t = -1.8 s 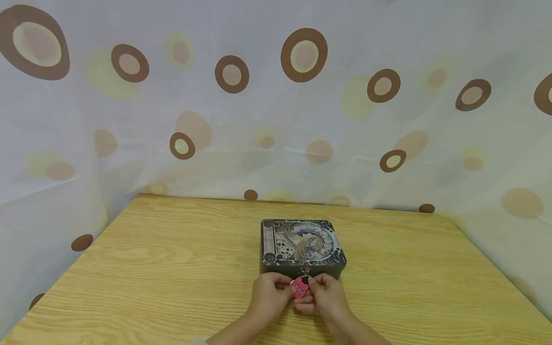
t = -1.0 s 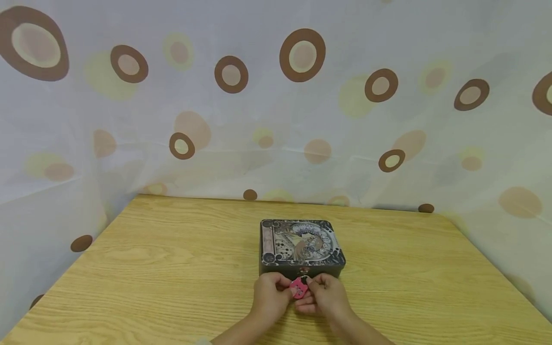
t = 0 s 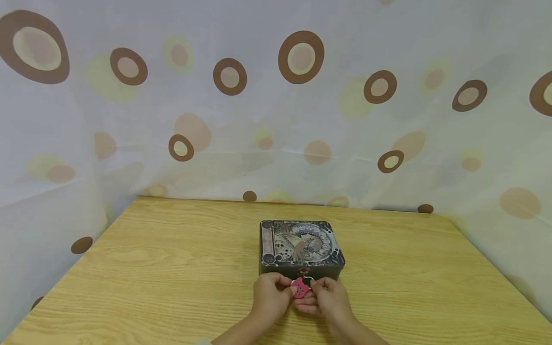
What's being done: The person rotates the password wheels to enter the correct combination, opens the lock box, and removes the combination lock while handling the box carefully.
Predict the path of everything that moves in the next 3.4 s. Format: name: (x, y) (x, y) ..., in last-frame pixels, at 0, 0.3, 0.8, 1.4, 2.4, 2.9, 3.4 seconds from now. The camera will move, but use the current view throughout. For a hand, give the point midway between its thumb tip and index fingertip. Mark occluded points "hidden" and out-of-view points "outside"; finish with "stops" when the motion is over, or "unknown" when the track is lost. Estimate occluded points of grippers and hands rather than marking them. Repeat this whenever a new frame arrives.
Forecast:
pink combination padlock: (301, 287) (302, 287) (303, 289) (307, 291) (318, 297) (327, 301) hidden
left hand: (300, 282) (301, 281) (304, 283) (307, 286) (318, 294) (327, 298) unknown
right hand: (316, 279) (317, 279) (320, 280) (321, 282) (326, 290) (336, 292) unknown

